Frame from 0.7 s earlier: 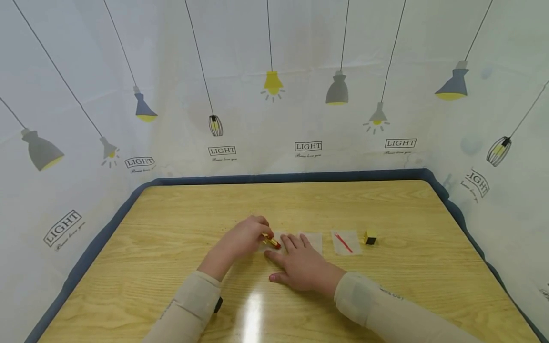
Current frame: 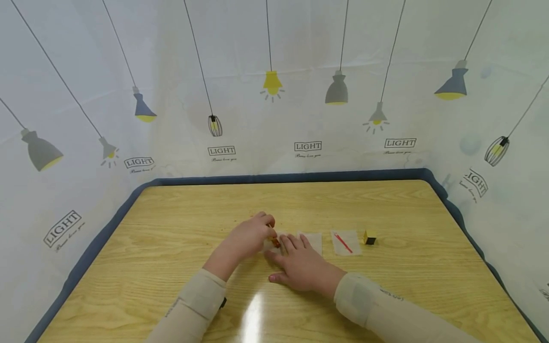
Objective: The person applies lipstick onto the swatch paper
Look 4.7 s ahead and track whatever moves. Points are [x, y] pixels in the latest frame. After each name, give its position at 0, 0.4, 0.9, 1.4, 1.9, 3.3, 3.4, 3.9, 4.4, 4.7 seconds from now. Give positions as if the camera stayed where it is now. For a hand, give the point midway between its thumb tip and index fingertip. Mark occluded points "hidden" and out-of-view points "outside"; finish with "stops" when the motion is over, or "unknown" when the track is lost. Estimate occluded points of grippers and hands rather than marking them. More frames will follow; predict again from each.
gold tube of red lipstick: [273, 238] [264, 234] [262, 232] [263, 226] [264, 220] [287, 220] [291, 221] [303, 226] [306, 229] [307, 230]
left hand: [272, 236] [264, 229] [260, 226] [259, 222] [259, 217] [287, 220] [291, 222] [304, 229] [307, 232] [309, 230]
right hand: [267, 260] [268, 260] [267, 260] [267, 261] [266, 258] [291, 216] [293, 218] [298, 223] stops

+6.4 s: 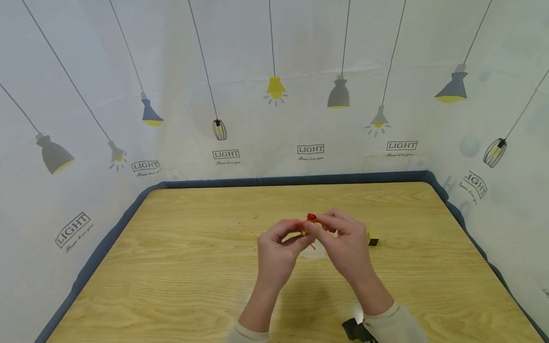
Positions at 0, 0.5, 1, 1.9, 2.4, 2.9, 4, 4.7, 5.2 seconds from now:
gold tube of red lipstick: [309, 224] [310, 228] [310, 233] [312, 235] [310, 258] [312, 226] [310, 251] [315, 232] [315, 228]
left hand: [311, 226] [313, 229] [312, 231] [314, 235] [312, 249] [316, 227] [312, 246] [318, 234] [318, 232]
right hand: [306, 219] [306, 223] [306, 229] [304, 231] [303, 248] [308, 224] [305, 244] [311, 229] [310, 225]

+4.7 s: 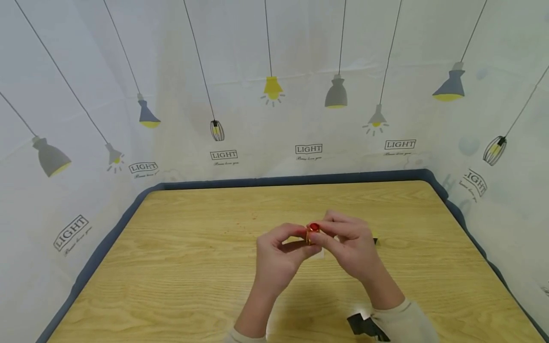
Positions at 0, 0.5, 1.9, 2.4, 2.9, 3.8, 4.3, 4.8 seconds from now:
gold tube of red lipstick: [312, 232] [312, 229] [309, 232] [306, 226] [307, 223] [303, 223] [308, 226] [310, 227]
black and gold lipstick cap: [375, 241] [375, 241] [375, 241] [375, 241] [375, 241] [375, 241] [372, 236] [365, 228]
left hand: [316, 235] [316, 232] [312, 235] [309, 230] [308, 225] [305, 224] [309, 227] [311, 227]
right hand: [308, 230] [308, 226] [306, 228] [304, 224] [310, 219] [361, 222] [364, 232] [358, 224]

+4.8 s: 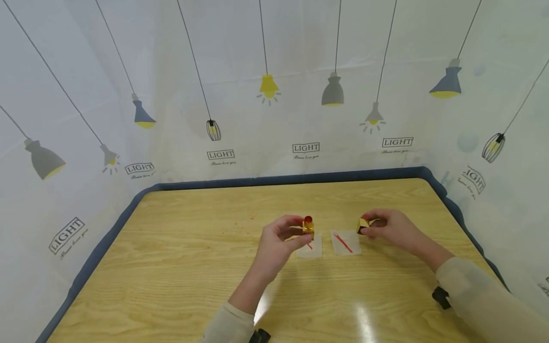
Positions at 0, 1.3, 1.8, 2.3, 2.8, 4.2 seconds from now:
black and gold lipstick cap: [363, 226] [326, 198] [315, 204] [314, 212] [313, 217] [319, 222]
right hand: [357, 222] [324, 199] [316, 202] [315, 209] [321, 215] [321, 218]

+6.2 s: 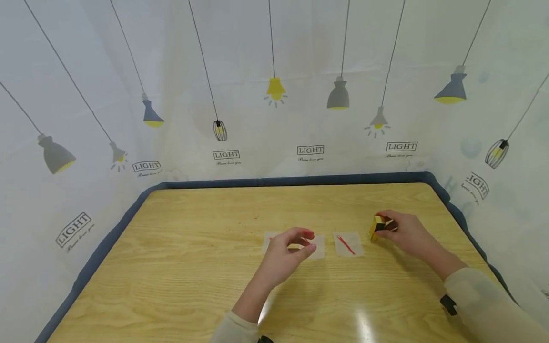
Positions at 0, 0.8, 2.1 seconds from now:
left hand: [314, 236] [314, 237] [380, 237]

